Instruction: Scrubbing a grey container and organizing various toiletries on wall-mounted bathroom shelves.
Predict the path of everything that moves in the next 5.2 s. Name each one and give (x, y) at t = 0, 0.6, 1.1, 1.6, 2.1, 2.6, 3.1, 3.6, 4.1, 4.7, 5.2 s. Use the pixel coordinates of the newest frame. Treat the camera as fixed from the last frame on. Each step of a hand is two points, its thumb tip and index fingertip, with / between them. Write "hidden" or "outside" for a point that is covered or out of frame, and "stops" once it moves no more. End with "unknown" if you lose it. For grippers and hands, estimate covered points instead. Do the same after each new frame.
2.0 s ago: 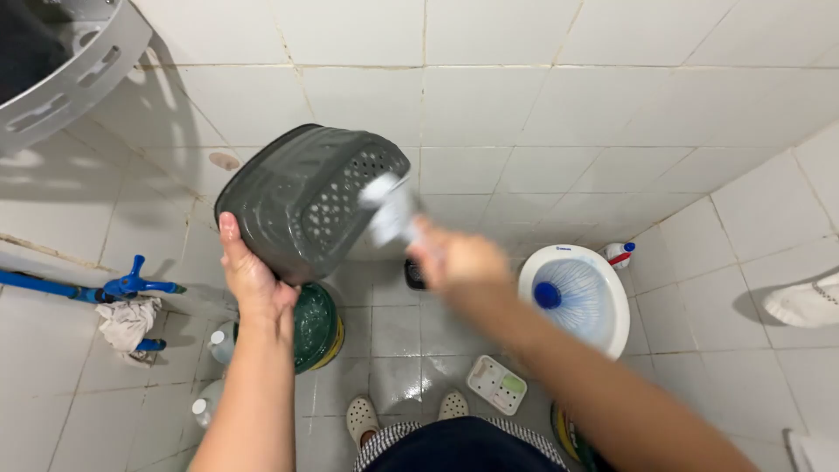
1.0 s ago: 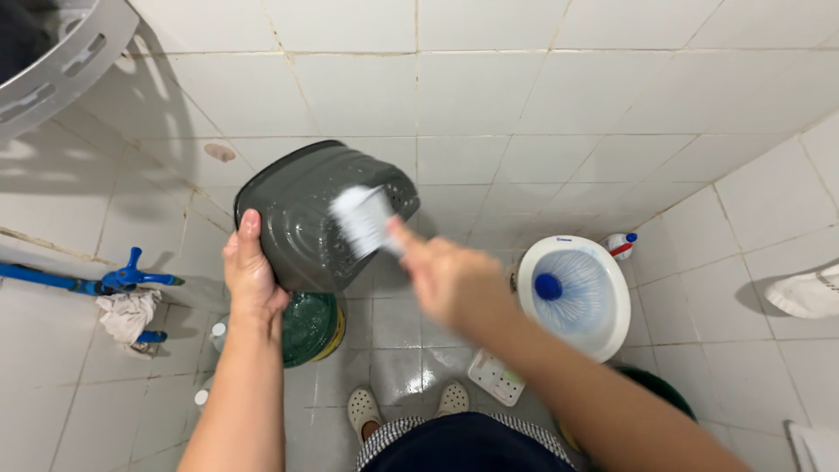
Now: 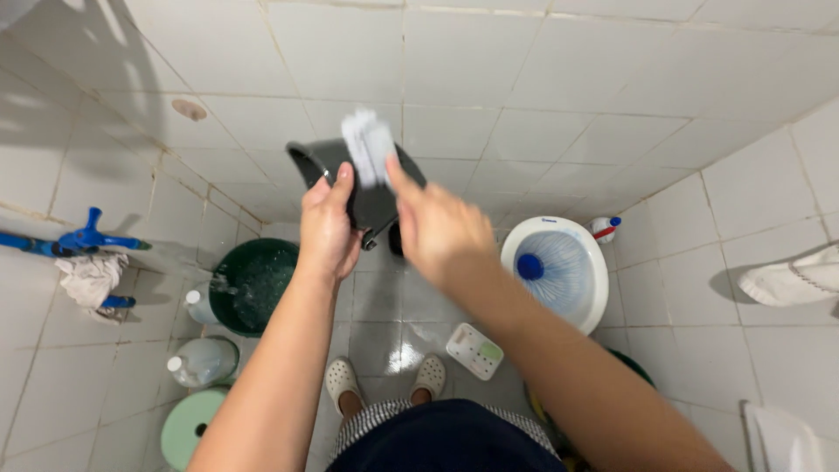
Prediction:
dark grey perforated plastic container: (364, 191) (364, 180) (384, 182) (347, 236) (278, 279) (246, 345) (209, 304) (183, 196) (211, 194) (253, 224) (387, 203)
grey scrub brush with white bristles: (376, 160) (475, 194) (368, 224) (453, 197) (252, 316) (225, 366) (186, 332) (203, 230) (206, 223) (239, 266) (358, 225)
black plastic water dipper: outside outside outside outside outside outside outside outside outside outside (322, 89)
left hand: (343, 165)/(364, 162) (293, 181)/(309, 163) (290, 196)/(306, 191) (304, 224)/(269, 199) (256, 302)/(270, 297) (228, 355)/(238, 349) (182, 318)/(194, 308) (134, 199)/(151, 195) (133, 189)/(147, 184) (209, 228)/(204, 212) (355, 188)/(359, 175)
right hand: (403, 224)/(388, 178) (477, 216)/(480, 173) (401, 259)/(384, 214) (449, 223)/(450, 192) (284, 306)/(282, 307) (254, 320)/(245, 310) (190, 210)/(183, 206) (179, 136)/(167, 135) outside outside (377, 87)/(358, 54)

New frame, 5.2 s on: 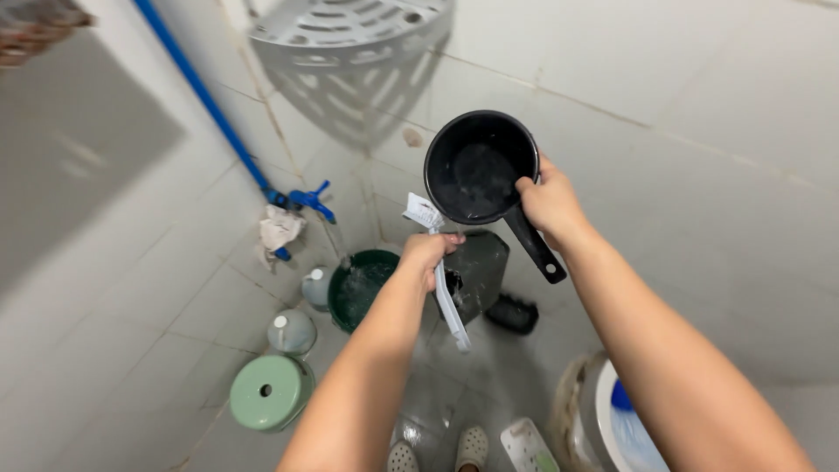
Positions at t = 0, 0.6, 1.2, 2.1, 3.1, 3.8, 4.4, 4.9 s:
dark grey perforated plastic container: (475, 273) (489, 314) (505, 330) (462, 282) (496, 359) (527, 331) (509, 339) (538, 357)
grey scrub brush with white bristles: (440, 278) (460, 302) (480, 329) (487, 329) (508, 328) (495, 278) (466, 304) (468, 350)
black plastic water dipper: (481, 168) (540, 232) (531, 232) (552, 271) (550, 257) (559, 244) (583, 309) (588, 346)
left hand: (455, 247)/(463, 238) (479, 282)/(484, 265) (507, 300)/(508, 290) (473, 334)/(492, 326) (481, 343)/(499, 352) (501, 301)/(510, 298) (475, 309)/(486, 307) (491, 331)/(485, 341)
right hand: (520, 181)/(517, 151) (568, 259)/(578, 228) (543, 259)/(565, 235) (551, 306)/(594, 273) (540, 305)/(538, 289) (538, 284)/(546, 278) (581, 354)/(571, 329) (533, 402)/(541, 395)

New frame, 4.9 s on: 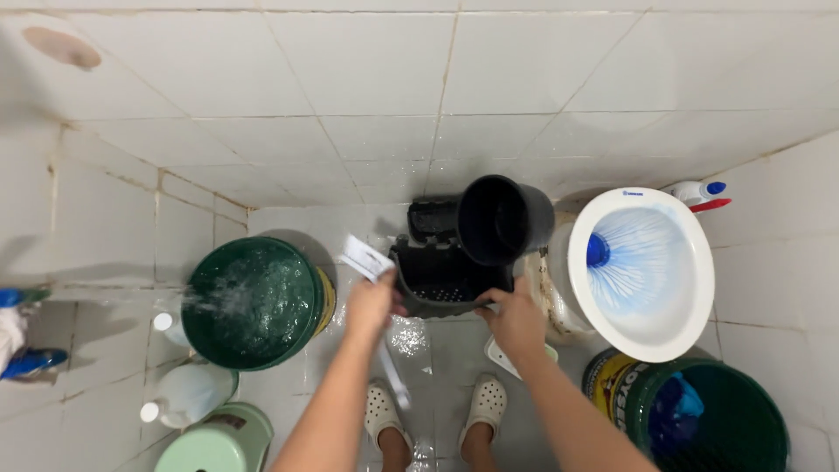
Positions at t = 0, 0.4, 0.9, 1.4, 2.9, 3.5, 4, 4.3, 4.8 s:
dark grey perforated plastic container: (450, 278) (450, 256) (447, 220) (433, 212) stops
grey scrub brush with white bristles: (378, 308) (404, 294) (409, 247) (401, 255) outside outside outside outside outside
black plastic water dipper: (503, 220) (527, 212) (517, 251) (500, 228) (104, 270) (121, 261) (119, 268) (125, 264) (113, 264)
left hand: (391, 271)/(393, 283) (409, 277)/(412, 277) (416, 242)/(411, 239) (410, 248)/(412, 249) outside outside outside outside outside
right hand: (476, 314)/(481, 302) (507, 286)/(503, 253) (495, 282)/(500, 265) (488, 269)/(488, 254) (152, 308)/(159, 318) (173, 293)/(184, 286) (173, 297)/(181, 292) (182, 294)/(184, 296) (181, 294)/(181, 297)

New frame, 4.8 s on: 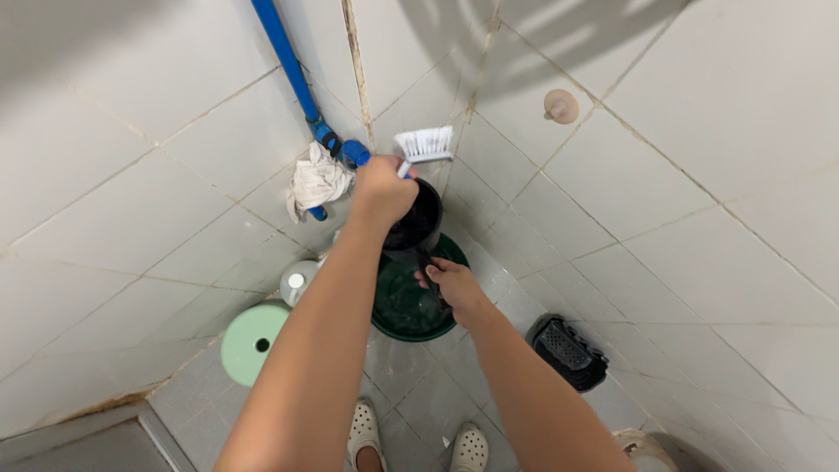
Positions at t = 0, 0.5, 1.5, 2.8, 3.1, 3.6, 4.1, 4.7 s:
grey scrub brush with white bristles: (404, 168) (376, 261) (390, 268) (337, 305) (320, 316) (306, 285) (265, 194) (166, 96)
black plastic water dipper: (416, 218) (412, 235) (417, 256) (367, 291) (348, 287) (308, 231) (230, 97) outside
green bucket with yellow label: (417, 292) (417, 292) (414, 297) (343, 330) (162, 406) stops
left hand: (404, 179)/(409, 173) (402, 263)/(385, 269) (394, 270)/(384, 258) (344, 305)/(336, 294) (328, 308)/(319, 300) (297, 265)/(290, 260) (236, 162)/(248, 162) (107, 68)/(194, 165)
right hand: (428, 267)/(419, 264) (432, 288)/(425, 282) (473, 266)/(475, 244) (405, 296)/(402, 284) (372, 316)/(373, 294) (326, 301)/(335, 282) (245, 279)/(241, 217) (157, 207)/(171, 196)

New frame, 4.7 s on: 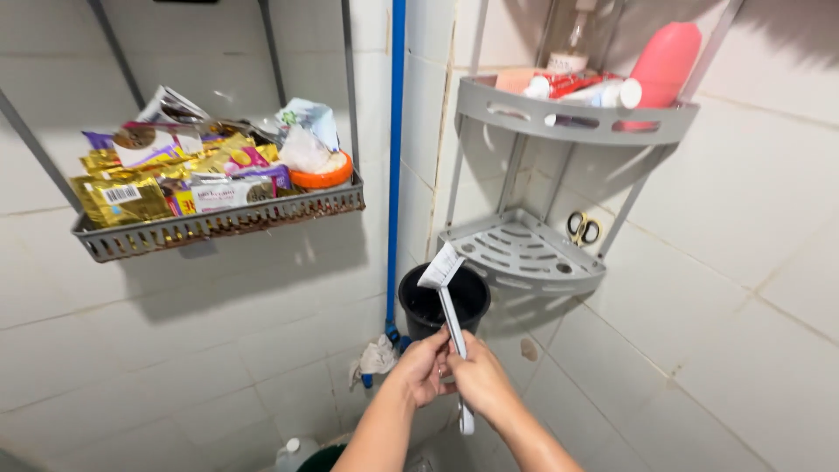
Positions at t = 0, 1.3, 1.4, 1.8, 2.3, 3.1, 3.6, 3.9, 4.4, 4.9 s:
grey scrub brush with white bristles: (454, 328) (363, 305) (360, 303) (351, 304) (389, 331) (430, 391) (431, 389) (427, 392) stops
black plastic water dipper: (443, 299) (394, 284) (397, 284) (393, 282) (420, 290) (475, 344) stops
white, green and blue detergent sachet: (309, 122) (354, 113) (358, 112) (364, 78) (459, 262) (510, 306) (496, 319) (499, 321) (508, 318) (498, 318)
left hand: (442, 318)/(453, 347) (376, 311)/(370, 317) (370, 311)/(366, 316) (365, 309)/(361, 314) (423, 302)/(417, 323) (457, 383)/(449, 382) (455, 390)/(447, 382) (458, 382)/(449, 381) (460, 375)/(448, 380) (459, 374)/(449, 379)
right hand: (453, 356)/(451, 354) (374, 111)/(391, 99) (377, 122)/(391, 118) (394, 61)/(400, 57) (469, 242)/(484, 229) (529, 307)/(501, 283) (504, 304)/(486, 303) (515, 307)/(496, 289) (527, 315)/(521, 294) (501, 305)/(507, 288)

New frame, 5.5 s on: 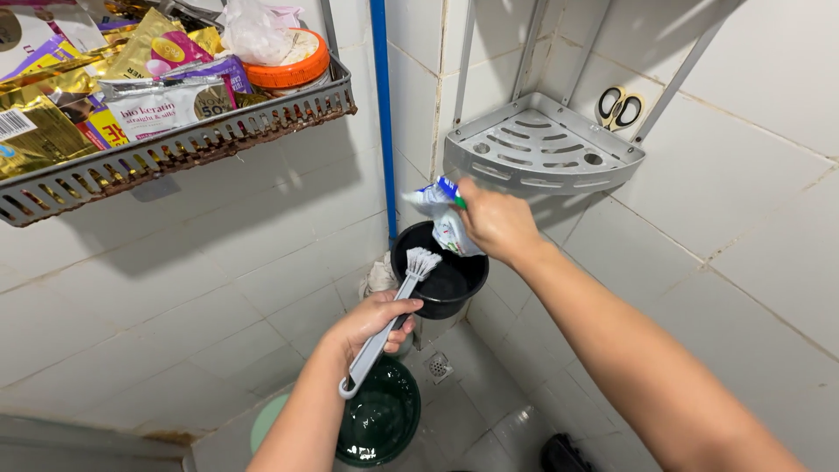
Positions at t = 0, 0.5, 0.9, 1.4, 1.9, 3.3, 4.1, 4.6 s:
grey scrub brush with white bristles: (387, 323) (384, 317) (386, 322) (385, 321) (356, 305) (160, 269) (281, 254) (448, 165)
black plastic water dipper: (439, 269) (436, 265) (442, 266) (441, 267) (419, 244) (249, 202) (358, 178) (490, 128)
white, green and blue detergent sachet: (447, 216) (461, 236) (458, 234) (459, 221) (482, 201) outside outside outside
left hand: (417, 306)/(408, 309) (417, 303)/(407, 305) (418, 305)/(409, 307) (417, 306)/(406, 308) (392, 285)/(381, 288) (205, 236)/(191, 250) (326, 223)/(316, 233) (478, 153)/(473, 165)
right hand: (461, 199)/(471, 186) (470, 228)/(470, 201) (473, 230)/(465, 222) (477, 204)/(473, 193) (502, 215)/(496, 199) outside (426, 178)/(419, 173) (528, 116)/(529, 111)

